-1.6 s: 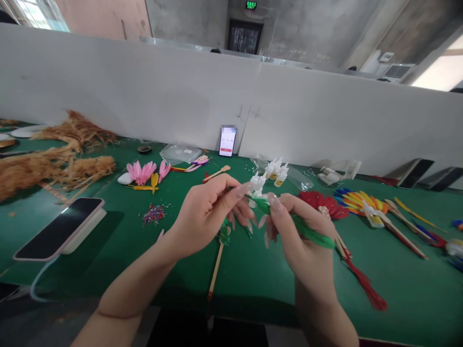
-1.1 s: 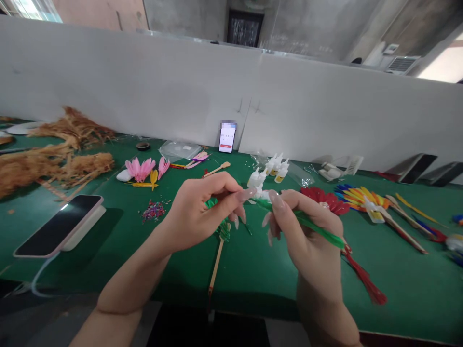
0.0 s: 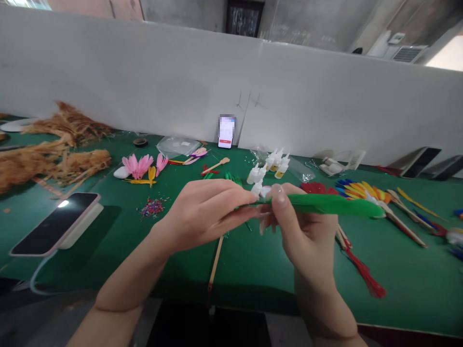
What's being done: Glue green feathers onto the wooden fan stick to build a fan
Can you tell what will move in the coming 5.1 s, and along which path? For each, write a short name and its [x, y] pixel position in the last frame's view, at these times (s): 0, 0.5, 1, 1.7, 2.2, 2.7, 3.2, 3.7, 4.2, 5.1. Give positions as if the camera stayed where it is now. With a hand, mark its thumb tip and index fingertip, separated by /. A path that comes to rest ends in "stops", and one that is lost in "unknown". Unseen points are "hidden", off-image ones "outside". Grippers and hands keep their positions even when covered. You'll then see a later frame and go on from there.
long green feather: [322, 204] [316, 217] [318, 217] [320, 220] [317, 219] [325, 222] [332, 219] [329, 219] [321, 218] [340, 227]
left hand: [257, 214]/[259, 209] [248, 192]/[246, 202] [255, 196]/[249, 206] [251, 195]/[250, 204] [249, 192]/[252, 200] [252, 196]/[252, 203] [256, 199]/[257, 199] [251, 195]/[249, 200] [243, 187]/[240, 199] [255, 211]/[249, 221]
right hand: [272, 193]/[263, 213] [268, 194]/[260, 208] [270, 193]/[263, 211] [270, 194]/[266, 215] [269, 192]/[266, 212] [272, 193]/[267, 217] [278, 192]/[277, 223] [272, 194]/[271, 225] [268, 195]/[267, 224] [283, 196]/[276, 234]

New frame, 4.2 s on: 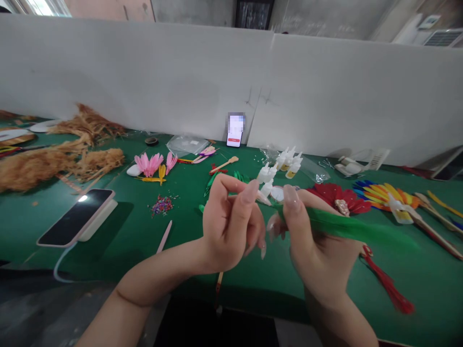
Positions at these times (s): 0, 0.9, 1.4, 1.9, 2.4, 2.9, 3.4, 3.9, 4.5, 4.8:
long green feather: [343, 227] [369, 240] [368, 236] [363, 229] [347, 213] [341, 211] [357, 214] [364, 215] [355, 245] [349, 247]
left hand: [253, 189]/[249, 202] [267, 217]/[260, 226] [278, 221]/[273, 198] [272, 210]/[270, 205] [277, 220]/[261, 224] [268, 201]/[267, 203] [260, 186]/[259, 192] [268, 198]/[270, 198] [267, 196]/[257, 198] [260, 186]/[250, 195]
right hand: [281, 197]/[279, 229] [298, 201]/[289, 240] [297, 199]/[293, 232] [290, 199]/[292, 229] [282, 203]/[296, 234] [283, 197]/[290, 229] [298, 190]/[296, 223] [305, 187]/[299, 221] [295, 199]/[281, 232] [290, 201]/[275, 232]

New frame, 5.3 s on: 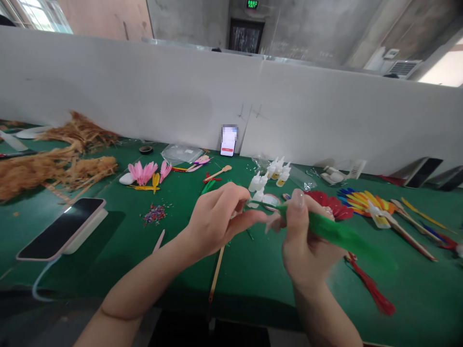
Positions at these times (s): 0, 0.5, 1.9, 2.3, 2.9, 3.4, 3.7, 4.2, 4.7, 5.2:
long green feather: [334, 232] [341, 225] [350, 234] [347, 214] [249, 205] [246, 210] [226, 237] [219, 246] stops
left hand: [263, 207]/[249, 207] [258, 210]/[259, 209] [258, 201]/[258, 208] [228, 184]/[215, 206] [167, 202]/[157, 209] [229, 204]/[224, 203] [231, 204]/[225, 205] [237, 195]/[232, 198] [232, 183]/[227, 186] [226, 179]/[223, 182]
right hand: [291, 199]/[278, 228] [296, 197]/[289, 231] [311, 201]/[291, 227] [296, 189]/[290, 213] [233, 202]/[257, 219] [236, 215]/[246, 235] [216, 254]/[210, 259] [212, 257]/[227, 274] [212, 256]/[229, 274] [213, 258]/[208, 265]

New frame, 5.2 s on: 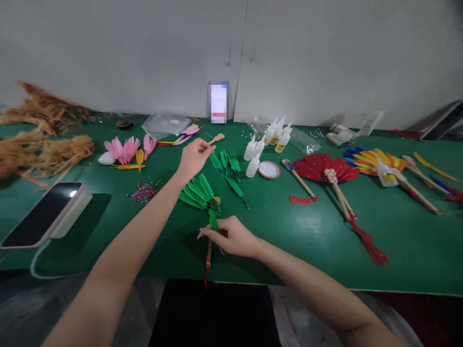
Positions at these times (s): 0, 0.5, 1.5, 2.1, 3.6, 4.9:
long green feather: [213, 219] [225, 200] [212, 190] stops
left hand: [214, 149]/[210, 153] [218, 157]/[219, 169] [213, 179]/[209, 179] [214, 179]/[210, 179] [209, 170]/[206, 174] [217, 177]/[200, 180]
right hand: [202, 232]/[199, 238] [217, 205]/[211, 215] [211, 225]/[217, 188] [212, 223]/[215, 192] [218, 233]/[216, 193] [206, 231]/[219, 187]

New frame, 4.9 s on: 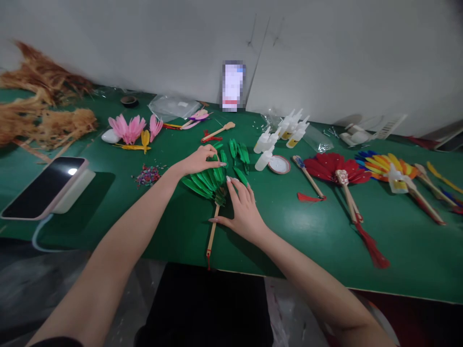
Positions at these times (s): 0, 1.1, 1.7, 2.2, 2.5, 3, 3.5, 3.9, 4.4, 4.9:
long green feather: [241, 176] [241, 176] [241, 176] [241, 176] [241, 176] [241, 176] [245, 179] [253, 171] [248, 175] [249, 172]
left hand: [227, 166]/[208, 167] [221, 156]/[218, 163] [224, 167]/[215, 168] [227, 167]/[218, 169] [212, 148]/[212, 156] [215, 162]/[208, 166] [213, 145]/[209, 153] [238, 158]/[232, 170] [249, 169]/[231, 178] [253, 177]/[226, 179]
right hand: [211, 220]/[229, 177] [212, 219]/[219, 185] stops

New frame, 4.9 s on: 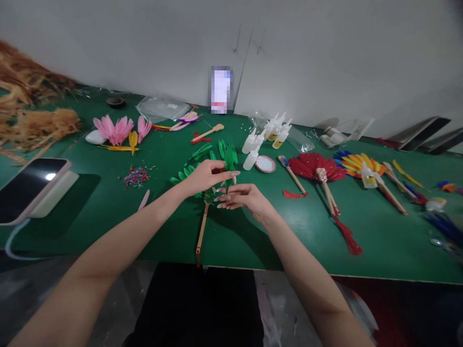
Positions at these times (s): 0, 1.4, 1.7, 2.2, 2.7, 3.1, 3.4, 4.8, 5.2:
left hand: [239, 175]/[214, 178] [240, 175]/[216, 178] [238, 172]/[232, 179] [235, 163]/[226, 175] [236, 168]/[218, 177] [237, 169]/[228, 179] [238, 166]/[226, 176] [245, 177]/[228, 186] [243, 172]/[223, 184]
right hand: [224, 197]/[223, 193] [222, 192]/[223, 197] [228, 187]/[229, 200] [222, 194]/[228, 199] [226, 191]/[229, 202] [226, 192]/[230, 202] [227, 190]/[232, 199] [235, 186]/[236, 205] [237, 184]/[239, 204]

